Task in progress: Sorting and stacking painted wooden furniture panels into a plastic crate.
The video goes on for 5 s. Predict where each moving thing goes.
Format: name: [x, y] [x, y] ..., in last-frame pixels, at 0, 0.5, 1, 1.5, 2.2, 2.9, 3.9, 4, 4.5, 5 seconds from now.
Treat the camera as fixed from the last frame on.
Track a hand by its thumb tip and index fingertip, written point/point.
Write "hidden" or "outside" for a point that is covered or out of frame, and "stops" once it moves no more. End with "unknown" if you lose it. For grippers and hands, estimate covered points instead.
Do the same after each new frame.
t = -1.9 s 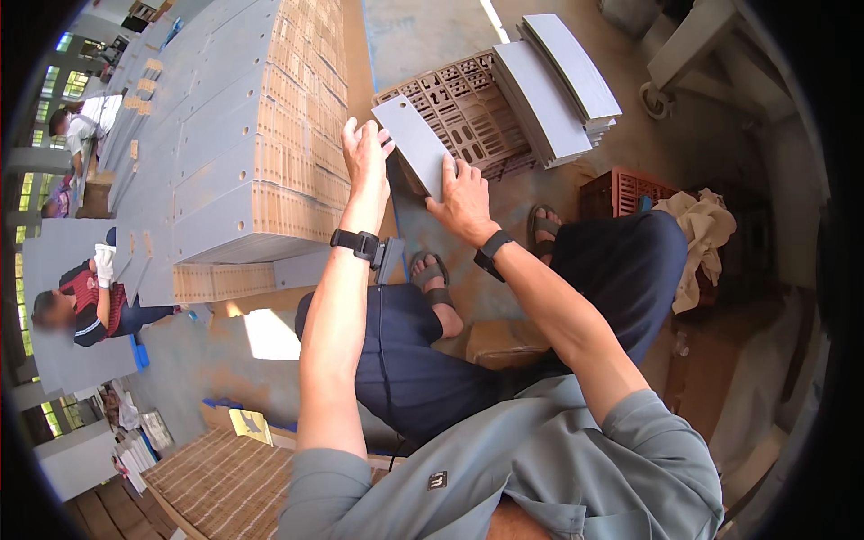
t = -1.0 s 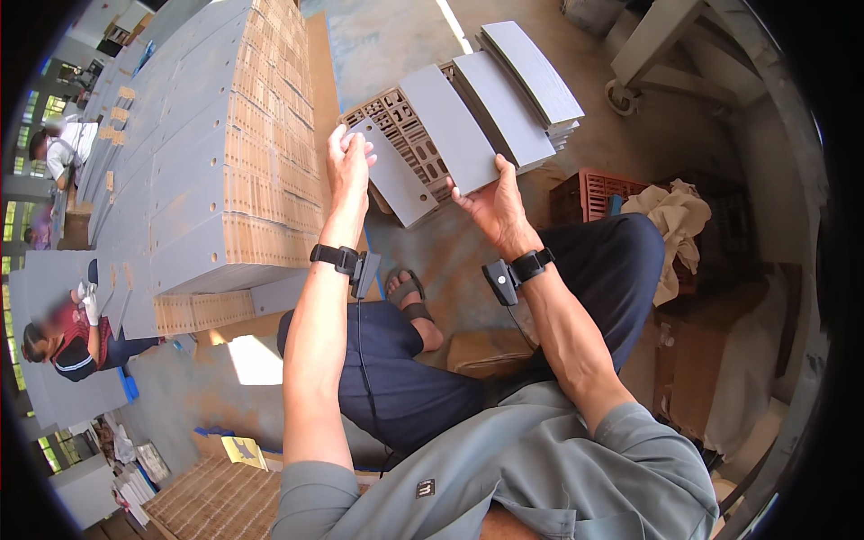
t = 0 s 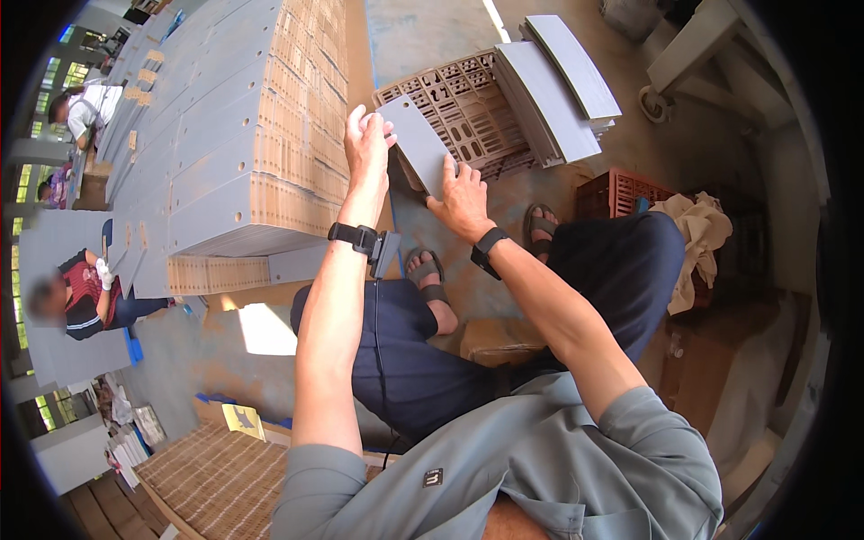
grey painted wooden panel: [419, 143] [463, 125] [481, 108] [551, 96] [551, 96] [551, 96] hidden hidden hidden hidden
grey painted wooden panel: hidden [415, 142] [415, 142] [415, 142] [417, 143] [441, 120] [553, 93] stops
left hand: [376, 116]/[363, 110] [371, 113]/[358, 106] [471, 111]/[470, 117] [525, 116]/[509, 100] [357, 96]/[347, 92] [407, 109]/[402, 112] [526, 129]/[510, 114] [513, 134]/[500, 120] [447, 228]/[446, 217] [358, 267]/[365, 269]
right hand: [433, 202]/[454, 155] [503, 148]/[467, 150] [531, 146]/[489, 143] [519, 166]/[502, 166] [426, 193]/[446, 157] [487, 150]/[455, 150] [521, 172]/[508, 179] [507, 178]/[495, 184] [421, 196]/[418, 194] [388, 237]/[388, 234]

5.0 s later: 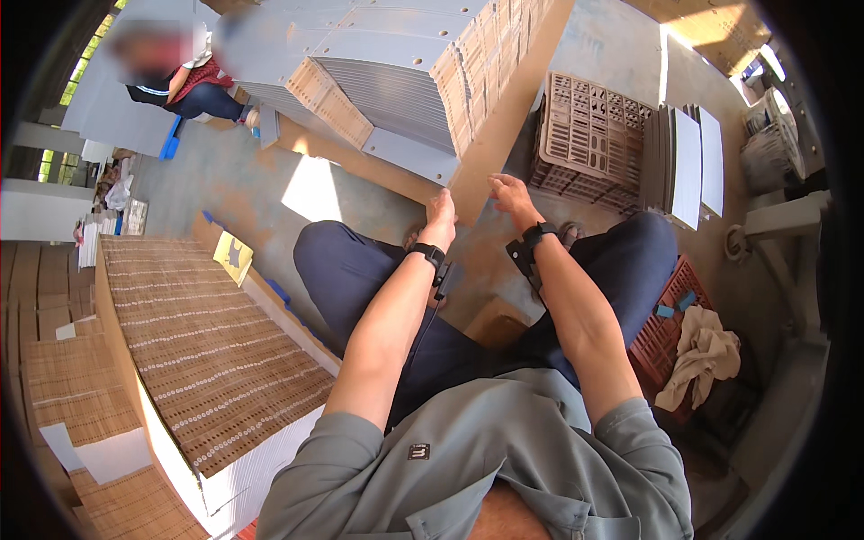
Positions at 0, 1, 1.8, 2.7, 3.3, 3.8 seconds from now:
small bunch of grey panels: [410, 157] [404, 155] [426, 159] [546, 85] [574, 67] [565, 91]
left hand: [445, 187]/[446, 195] [427, 176]/[438, 190] [432, 182]/[450, 181] [463, 147]/[474, 146] unknown
right hand: [490, 180]/[488, 179] [444, 175]/[460, 176] [453, 154]/[468, 117] [563, 64]/[581, 34] [592, 59]/[609, 33] [593, 92]/[603, 56]

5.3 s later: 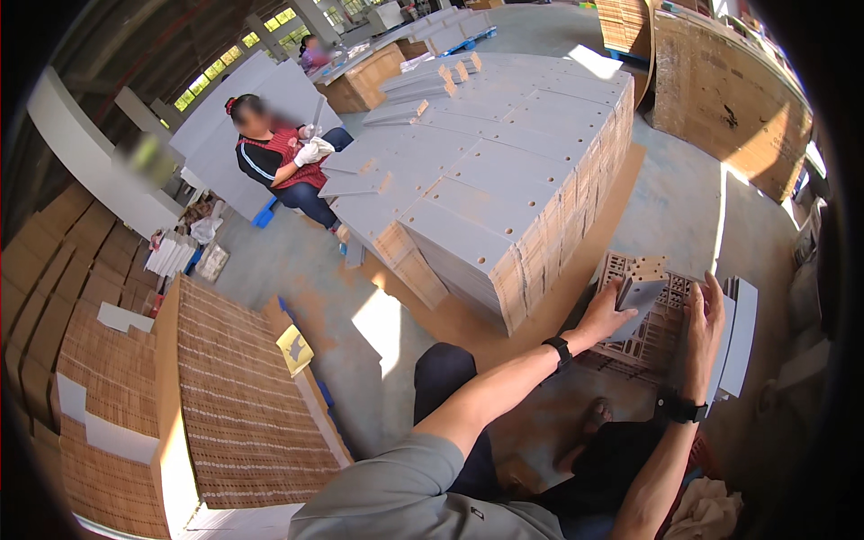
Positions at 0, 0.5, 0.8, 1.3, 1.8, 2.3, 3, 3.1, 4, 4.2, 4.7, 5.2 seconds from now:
small bunch of grey panels: [636, 297] [626, 280] [620, 290] [592, 303] [573, 279] [579, 289] [609, 313] [611, 316] [612, 325] [591, 297] [584, 287] [590, 287]
grey painted wooden panel: hidden hidden hidden hidden [630, 329] [632, 344] [737, 332] [745, 324] [739, 345] stops
grey painted wooden panel: hidden hidden hidden hidden hidden hidden hidden hidden [653, 328] [635, 344] [636, 350] [676, 339]
left hand: [633, 311]/[624, 280] [624, 301]/[621, 275] [618, 311]/[616, 287] [573, 280]/[588, 276] [561, 256]/[573, 252] [574, 268]/[584, 259] [610, 283]/[620, 284] [612, 288]/[622, 290] [610, 293]/[624, 298] [582, 263]/[595, 264] [577, 256]/[589, 254] [580, 255]/[594, 256]
right hand: [699, 289]/[709, 273] [700, 279]/[708, 269] [688, 284]/[695, 275] [628, 327]/[594, 325] [623, 351]/[609, 351] [610, 394]/[645, 366] [706, 370]/[744, 357] [720, 360]/[756, 353] [637, 372]/[607, 356] [630, 371]/[609, 356] [611, 393]/[652, 373] [641, 390]/[686, 370]

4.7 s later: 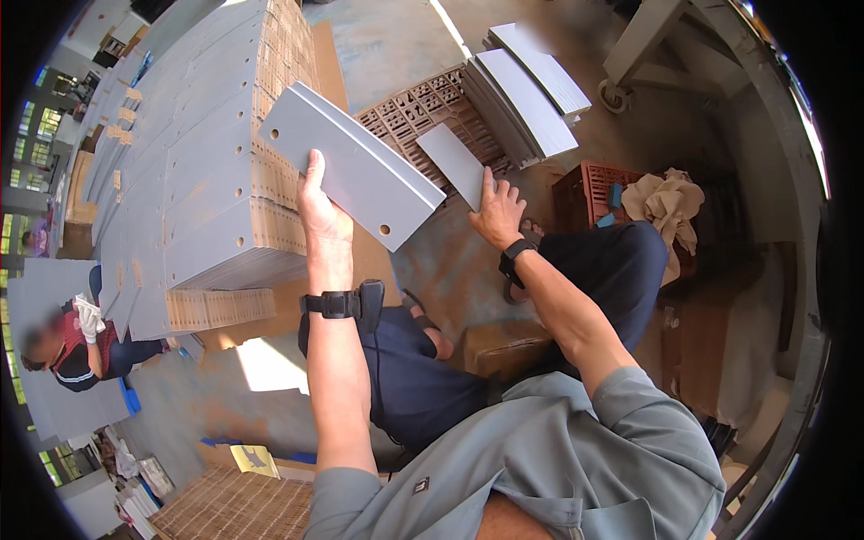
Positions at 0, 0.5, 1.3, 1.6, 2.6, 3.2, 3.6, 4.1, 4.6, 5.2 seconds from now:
small bunch of grey panels: [350, 167] [354, 163] [392, 168] [355, 167] [364, 164] [375, 159] [371, 161] [440, 172] [547, 33] [557, 60]
grey painted wooden panel: [455, 165] [480, 120] [534, 94] [534, 94] [534, 94] hidden hidden hidden hidden hidden
grey painted wooden panel: hidden hidden [411, 126] [430, 167] [491, 84] [530, 100] stops
left hand: [314, 151]/[326, 139] [316, 147]/[332, 136] [364, 144]/[367, 133] [320, 156]/[329, 141] [325, 148]/[334, 135] [348, 142]/[351, 129] [334, 153]/[352, 148] [328, 153]/[326, 151] [341, 154]/[335, 149] [413, 176]/[421, 174]
right hand: [474, 216]/[490, 167] [495, 188]/[517, 135] [462, 156]/[418, 178] [450, 187]/[420, 195] [507, 145]/[527, 95] [500, 109]/[495, 98] [405, 228]/[415, 176] [470, 217]/[474, 173] [556, 83]/[584, 51] [497, 88]/[494, 66]

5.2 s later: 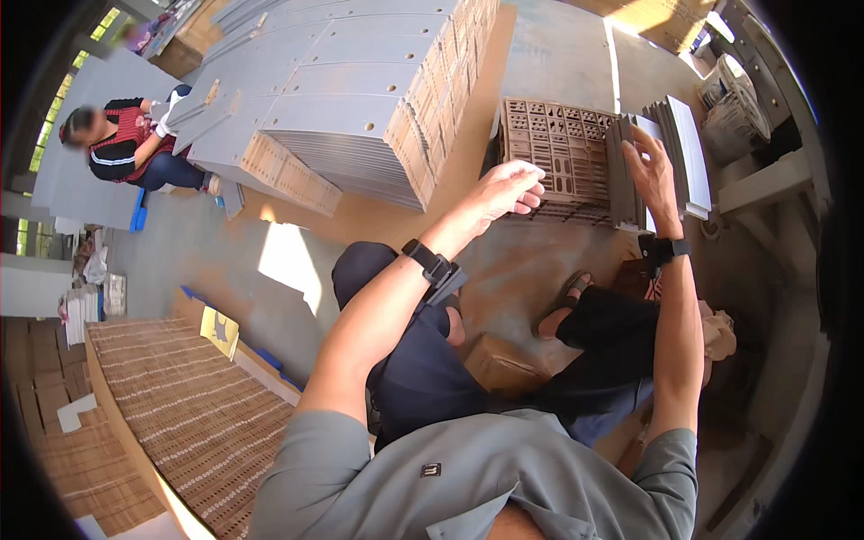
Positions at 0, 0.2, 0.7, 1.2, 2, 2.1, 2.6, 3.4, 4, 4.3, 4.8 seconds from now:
thick bunch of grey panels: [328, 116] [328, 116] [328, 116] [324, 126] [352, 157] [364, 167] [434, 227] [517, 119] [534, 118] [554, 100] [550, 97]
left hand: [535, 171]/[539, 175] [511, 201]/[515, 203] [319, 138]/[326, 170] [318, 124]/[327, 160] [339, 158]/[358, 186] [344, 167]/[367, 191] [394, 221]/[421, 218] [498, 181]/[470, 120] [520, 149]/[500, 94] [535, 131]/[514, 65] [539, 134]/[512, 71]
right hand: [634, 146]/[639, 128] [533, 137]/[526, 123] [419, 116]/[415, 130] [411, 112]/[403, 134] [419, 116]/[422, 132] [416, 131]/[418, 145] [453, 189]/[451, 206] [509, 179]/[510, 116] [527, 158]/[534, 110] [542, 139]/[546, 101] [545, 138]/[553, 92]

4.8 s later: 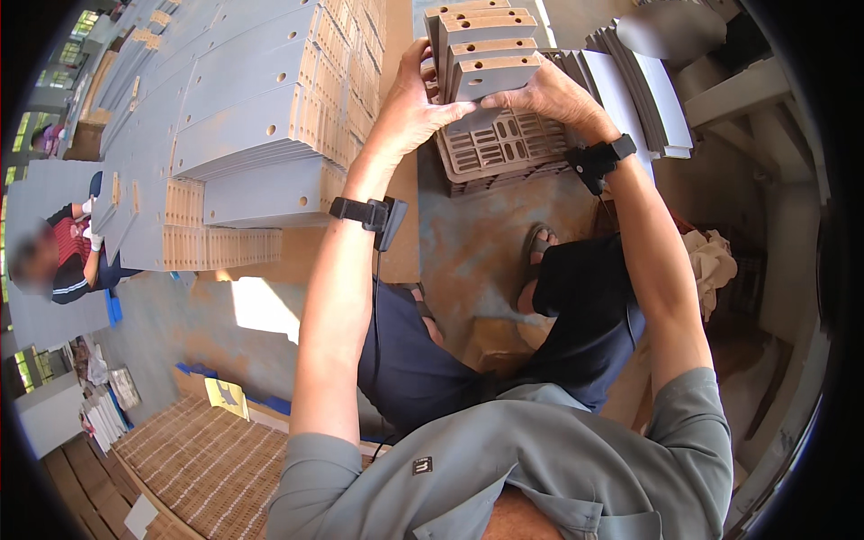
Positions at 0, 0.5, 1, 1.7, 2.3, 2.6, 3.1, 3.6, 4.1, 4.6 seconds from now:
thick bunch of grey panels: [482, 62] [476, 86] [477, 71] [502, 49] [489, 35] [494, 50] [479, 84] [462, 74] [459, 104] [458, 130]
left hand: [479, 110]/[425, 39] [474, 135]/[443, 78] [470, 64]/[472, 54] [462, 47]/[504, 46] [434, 56]/[490, 48] [483, 96]/[441, 78] [504, 123]/[482, 69] [488, 115]/[469, 75] [484, 107]/[465, 71] [448, 93]/[454, 107]
right hand: [487, 112]/[484, 49] [484, 134]/[487, 69] [604, 57]/[563, 42] [594, 60]/[612, 56] [514, 36]/[550, 20] [492, 69]/[531, 13] [484, 116]/[497, 45] [473, 114]/[482, 46] [474, 86]/[466, 65] [459, 112]/[471, 120]

